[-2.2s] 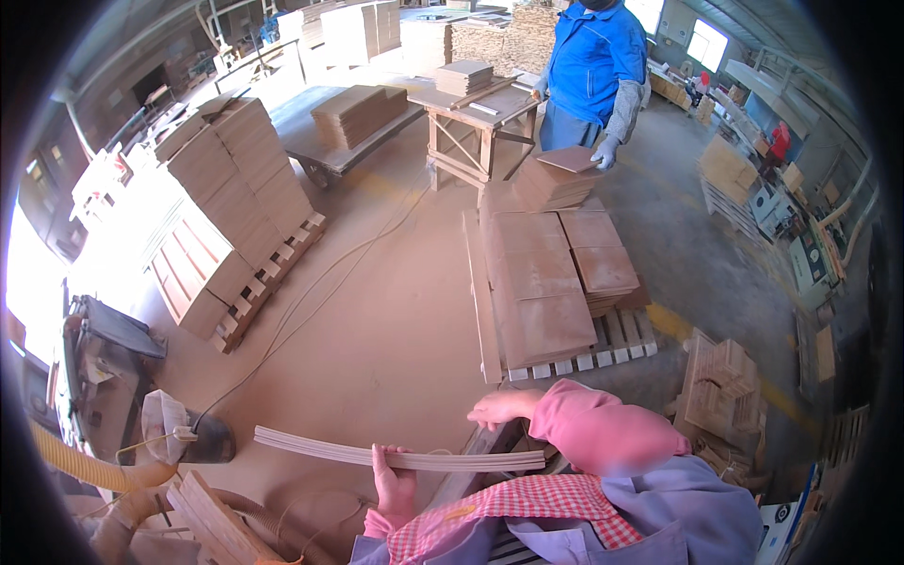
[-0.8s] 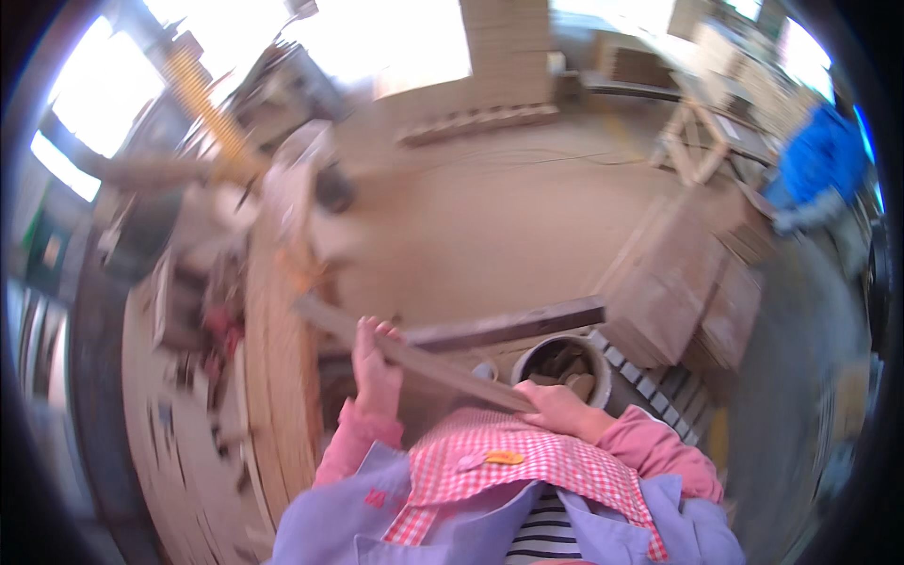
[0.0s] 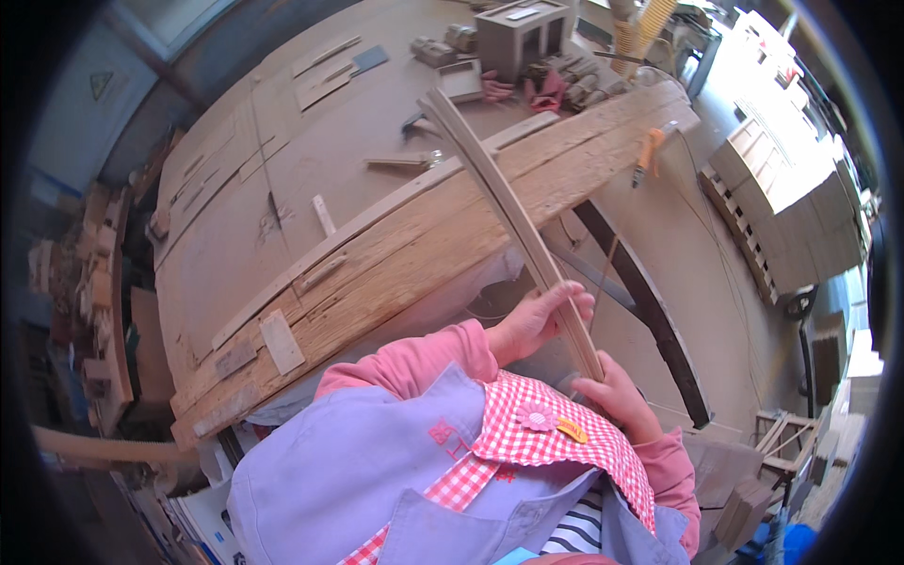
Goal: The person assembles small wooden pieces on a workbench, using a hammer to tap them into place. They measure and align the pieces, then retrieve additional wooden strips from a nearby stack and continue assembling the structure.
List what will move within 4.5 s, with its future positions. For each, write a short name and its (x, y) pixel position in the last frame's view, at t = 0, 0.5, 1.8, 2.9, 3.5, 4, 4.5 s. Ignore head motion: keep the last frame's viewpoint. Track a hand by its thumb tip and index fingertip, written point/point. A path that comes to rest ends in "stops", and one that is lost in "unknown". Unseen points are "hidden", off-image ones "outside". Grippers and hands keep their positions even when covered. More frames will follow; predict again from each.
bundle of long wooden strips: (520, 226) (448, 155) (417, 165) stops
long thin wooden strip: hidden hidden (240, 215) (365, 131) (193, 309) (175, 349) (172, 331)
metal tape measure: (431, 158) (431, 158) (445, 160) (392, 248) (259, 304) (208, 371) (215, 360)
left hand: (568, 289)/(579, 292) (390, 252)/(396, 244) (268, 258)/(284, 252) (374, 240)/(372, 246) (239, 395)/(270, 377) (228, 426)/(254, 406) (220, 407)/(243, 386)
right hand: (577, 384)/(584, 369) (501, 230)/(523, 226) (446, 166)/(443, 152) (395, 261)/(383, 228) (232, 277)/(225, 300) (176, 352)/(177, 370) (181, 343)/(181, 361)

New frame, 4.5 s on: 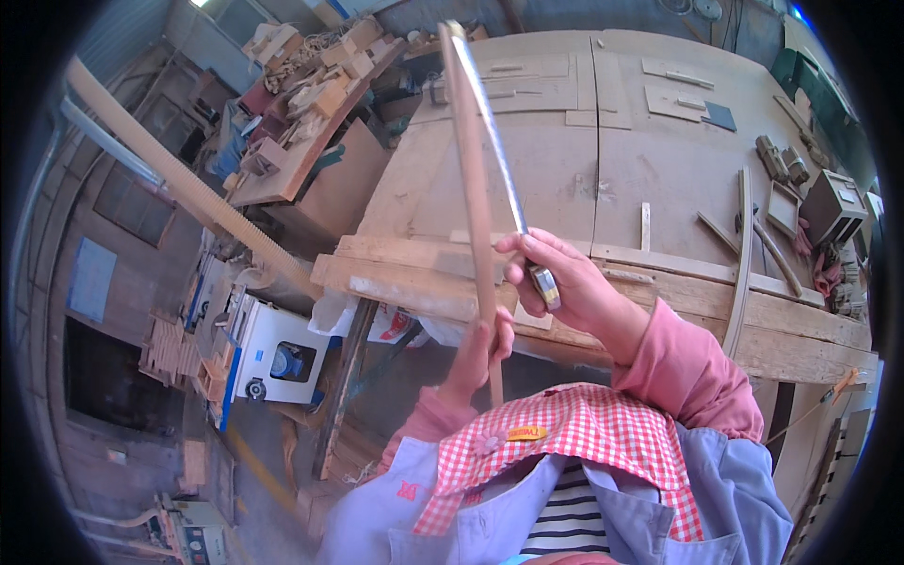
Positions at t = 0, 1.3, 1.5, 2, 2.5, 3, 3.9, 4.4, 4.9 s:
long thin wooden strip: (476, 205) (385, 267) (383, 266) (386, 267) (391, 270) (400, 277) (690, 280) (701, 243) (575, 220)
metal tape measure: (545, 287) (596, 333) (591, 330) (585, 327) (589, 329) (589, 341) (778, 371) (788, 367) (803, 290)
left hand: (473, 316)/(506, 314) (313, 251)/(355, 222) (315, 252)/(354, 222) (337, 238)/(359, 226) (335, 240)/(357, 227) (364, 237)/(377, 230) (696, 279)/(691, 294) (706, 267)/(707, 273) (583, 218)/(595, 217)
right hand: (526, 240)/(504, 253) (570, 311)/(574, 326) (568, 311)/(571, 325) (563, 308)/(568, 322) (567, 307)/(572, 322) (568, 317)/(573, 333) (792, 346)/(783, 343) (801, 343)/(791, 339) (800, 274)/(801, 275)

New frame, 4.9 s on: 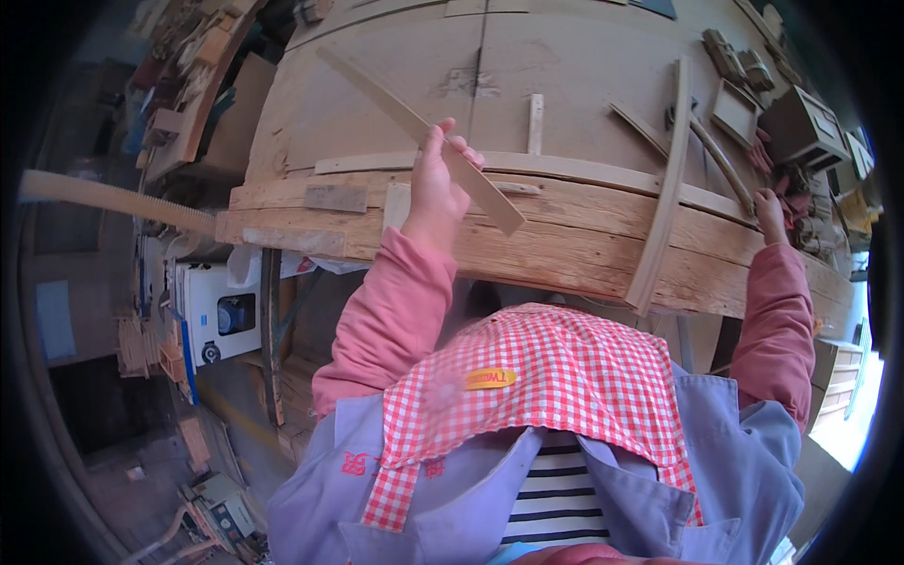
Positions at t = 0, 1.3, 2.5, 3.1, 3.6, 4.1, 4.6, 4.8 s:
long thin wooden strip: (421, 133) (354, 131) (399, 137) (403, 155) (394, 132) stops
metal tape measure: (760, 209) (766, 226) stops
left hand: (430, 128)/(449, 124) (324, 131)/(335, 121) (380, 147)/(382, 145) (304, 168)/(298, 173) (280, 172)/(278, 168) (301, 282)/(307, 287) (311, 276)/(315, 283) (309, 280)/(313, 287)
right hand: (757, 190)/(758, 191) (478, 118)/(476, 118) (458, 158)/(466, 156) (454, 166)/(471, 157) (492, 156)/(502, 149) (501, 150)/(508, 150) stops

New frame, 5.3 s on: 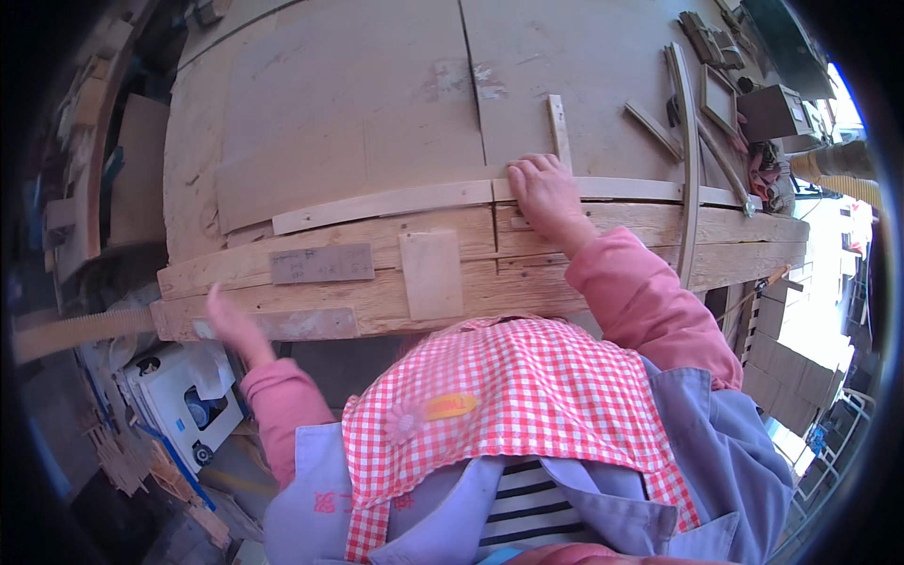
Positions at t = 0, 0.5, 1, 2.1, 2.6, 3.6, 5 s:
long thin wooden strip: (379, 158) (396, 146) (394, 150) (378, 144) (369, 151) (368, 152) (368, 167)
shallow square wooden tray: (719, 99) (719, 99) (719, 99) (719, 99) (719, 99) (718, 99) (582, 307)
small flat wooden slat: hidden hidden hidden (520, 146) (509, 143) hidden (622, 254)
left hand: (230, 298)/(227, 287) (417, 186)/(411, 177) (415, 178)/(413, 174) (408, 176)/(404, 172) (406, 175)/(400, 173) (405, 189)/(399, 178) (581, 337)/(594, 291)
right hand: (517, 175)/(518, 175) (527, 178)/(526, 171) (528, 168)/(529, 170) (527, 175)/(527, 173) (516, 167)/(521, 172) (694, 97)/(701, 103) (650, 270)/(611, 269)

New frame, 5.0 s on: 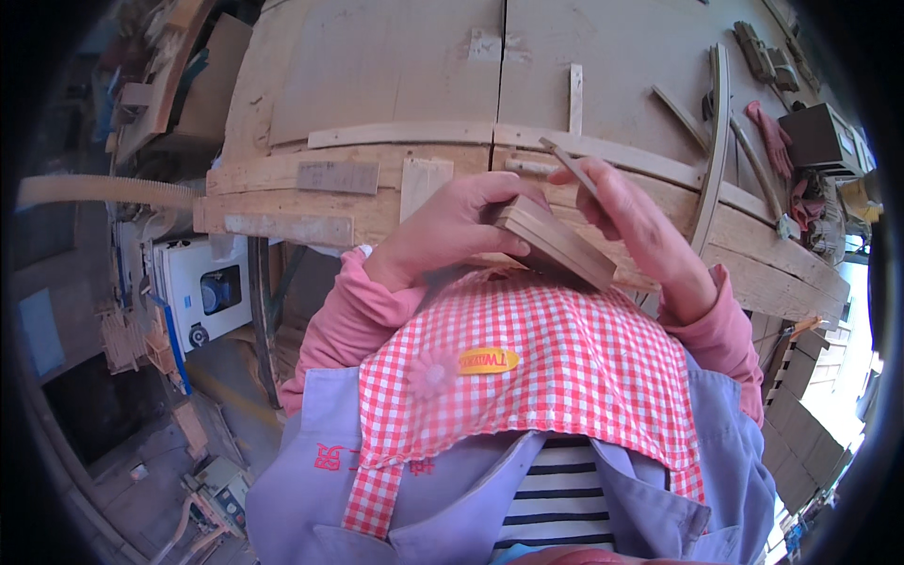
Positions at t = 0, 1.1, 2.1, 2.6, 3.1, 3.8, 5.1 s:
shallow square wooden tray: (554, 247) (556, 237) (523, 134) (513, 196) (523, 189) (549, 224) (538, 228)
small flat wooden slat: (572, 167) (580, 204) (642, 157) (623, 138) (633, 171) (563, 194) (544, 233)
left hand: (521, 249)/(544, 206) (533, 231)/(541, 148) (511, 181)/(523, 167) (522, 248)/(543, 222) (508, 150)/(504, 138) (544, 203)/(544, 168) (502, 239)/(497, 183)
right hand: (597, 183)/(566, 189) (580, 187)/(560, 201) (659, 156)/(642, 169) (640, 154)/(626, 145) (650, 194)/(636, 176) (598, 203)/(597, 189) (587, 258)/(617, 232)

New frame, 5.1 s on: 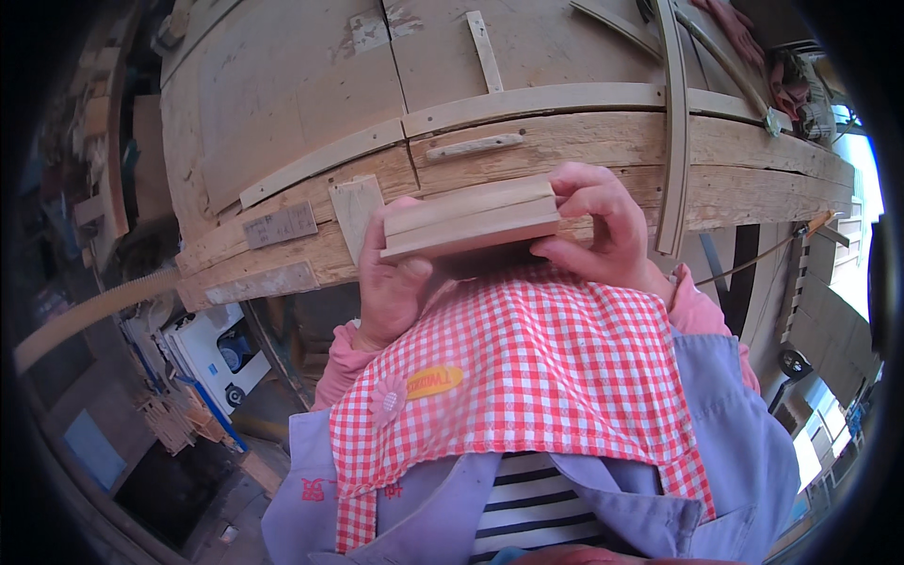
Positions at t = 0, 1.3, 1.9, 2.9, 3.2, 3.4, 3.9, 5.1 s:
shallow square wooden tray: (470, 229) (494, 213) (490, 215) (509, 237) (510, 245) (514, 241) (506, 237) (502, 228)
small flat wooden slat: (472, 240) (504, 242) (499, 237) (511, 246) (513, 255) (527, 260) (520, 258) (515, 252)
left hand: (420, 271)/(408, 196) (479, 289)/(439, 209) (466, 277)/(426, 202) (479, 276)/(455, 203) (482, 283)/(459, 216) (487, 297)/(455, 219) (486, 285)/(447, 225) (479, 278)/(446, 217)
right hand: (536, 247)/(560, 210) (542, 234)/(522, 219) (550, 225)/(563, 197) (551, 247)/(554, 218) (552, 257)/(558, 225) (587, 247)/(614, 188) (586, 224)/(595, 203) (579, 216)/(592, 201)

